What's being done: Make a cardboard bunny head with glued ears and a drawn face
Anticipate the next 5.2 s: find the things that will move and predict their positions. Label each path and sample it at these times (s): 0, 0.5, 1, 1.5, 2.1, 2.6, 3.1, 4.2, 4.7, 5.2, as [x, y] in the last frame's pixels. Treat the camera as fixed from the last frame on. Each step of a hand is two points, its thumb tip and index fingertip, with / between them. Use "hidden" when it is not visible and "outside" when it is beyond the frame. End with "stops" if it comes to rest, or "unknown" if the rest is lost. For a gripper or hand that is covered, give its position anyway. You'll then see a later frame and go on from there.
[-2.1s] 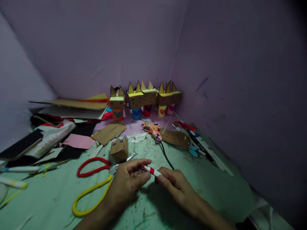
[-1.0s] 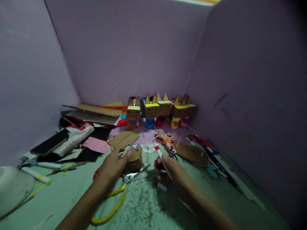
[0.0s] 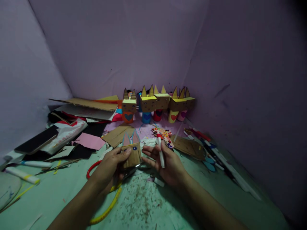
cardboard bunny head: [131, 155] [142, 155] [140, 153] [141, 154] stops
white marker with red band: [161, 153] [159, 148] [174, 146] [192, 142] [177, 174] [173, 178] [173, 178] [170, 178] [169, 179] [171, 176]
left hand: [135, 149]/[135, 151] [141, 165]/[144, 154] [137, 162]/[141, 155] [138, 163]/[141, 154] [138, 165]/[141, 154] [139, 166]/[140, 154] stops
right hand: [158, 140]/[154, 149] [145, 159]/[149, 153] [171, 141]/[166, 146] [184, 147]/[182, 135] [159, 164]/[160, 167] [157, 167]/[160, 174] [158, 165]/[160, 173] [155, 166]/[158, 174] [153, 168]/[157, 175] [156, 166]/[159, 173]

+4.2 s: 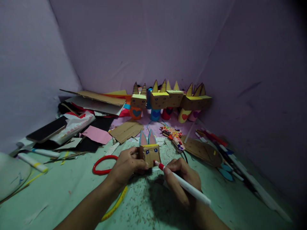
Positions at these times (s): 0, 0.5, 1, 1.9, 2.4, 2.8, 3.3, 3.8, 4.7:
cardboard bunny head: [150, 154] [150, 154] [150, 154] [145, 144] [143, 142] [141, 143] [150, 151] stops
white marker with red band: [183, 183] [182, 184] [185, 181] [200, 153] [251, 156] [280, 163] [191, 171] [188, 176] [183, 175]
left hand: [148, 166]/[149, 151] [149, 166]/[149, 151] [149, 166]/[148, 151] [145, 155]/[143, 146] [142, 152]/[140, 145] [143, 152]/[141, 145] [148, 161]/[150, 150] [150, 162]/[150, 150] [151, 163]/[150, 150]
right hand: [165, 168]/[169, 177] [164, 170]/[167, 179] [167, 168]/[170, 176] [190, 144]/[191, 153] [251, 144]/[248, 142] [263, 143]/[260, 150] [175, 158]/[176, 166] [170, 162]/[172, 170] [166, 163]/[169, 171]

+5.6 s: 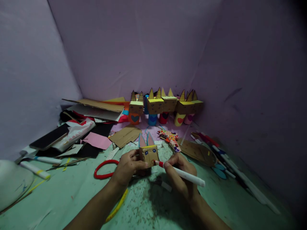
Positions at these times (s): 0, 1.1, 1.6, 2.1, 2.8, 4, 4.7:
white marker with red band: [180, 173] [178, 174] [179, 171] [181, 171] [178, 173] [180, 168] [189, 162]
right hand: [166, 161]/[169, 170] [164, 164]/[167, 171] [165, 161]/[168, 170] [166, 161]/[170, 169] [164, 163]/[167, 171] [167, 159]/[170, 168] [174, 149]/[170, 152]

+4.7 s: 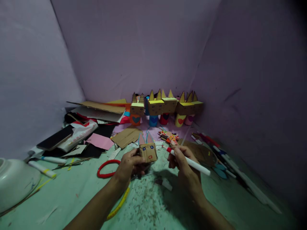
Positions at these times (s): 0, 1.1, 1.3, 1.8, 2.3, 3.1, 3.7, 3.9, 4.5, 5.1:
white marker with red band: [188, 161] [188, 158] [185, 158] [181, 160] [180, 160] [180, 160] [178, 163] [177, 163] [176, 164] [182, 162]
left hand: [146, 159]/[148, 151] [148, 163]/[146, 152] stops
right hand: [174, 148]/[170, 152] [173, 150]/[170, 155] [170, 151]/[168, 156] [165, 154]/[163, 158] [165, 154]/[162, 158] [165, 155]/[163, 160] [163, 158]/[162, 164] [163, 158]/[161, 164] [162, 159]/[160, 164] [166, 155]/[164, 160]

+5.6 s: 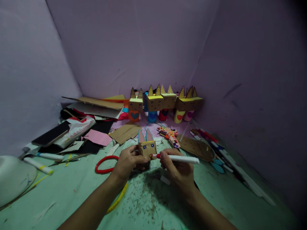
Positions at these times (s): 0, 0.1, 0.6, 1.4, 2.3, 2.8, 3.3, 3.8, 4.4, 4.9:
white marker with red band: [176, 158] [176, 158] [175, 158] [175, 158] [175, 159] [184, 157] [175, 158] [175, 161] [177, 158] [182, 161]
right hand: [162, 154]/[159, 158] [161, 154]/[159, 158] [160, 154]/[158, 158] [160, 154]/[158, 158] [159, 154]/[157, 159] [167, 149]/[165, 155] [161, 154]/[159, 159] [160, 155]/[157, 160] [162, 152]/[161, 159] [166, 154]/[163, 159]

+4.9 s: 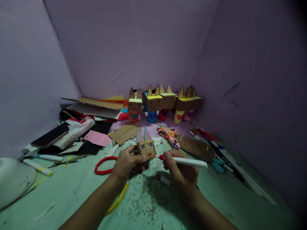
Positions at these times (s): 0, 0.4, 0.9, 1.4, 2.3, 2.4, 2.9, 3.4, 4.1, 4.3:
white marker with red band: [181, 161] [175, 163] [174, 164] [181, 156] stops
right hand: [165, 154]/[163, 159] [160, 157]/[157, 160] [159, 158]/[157, 161] [166, 149]/[164, 154] stops

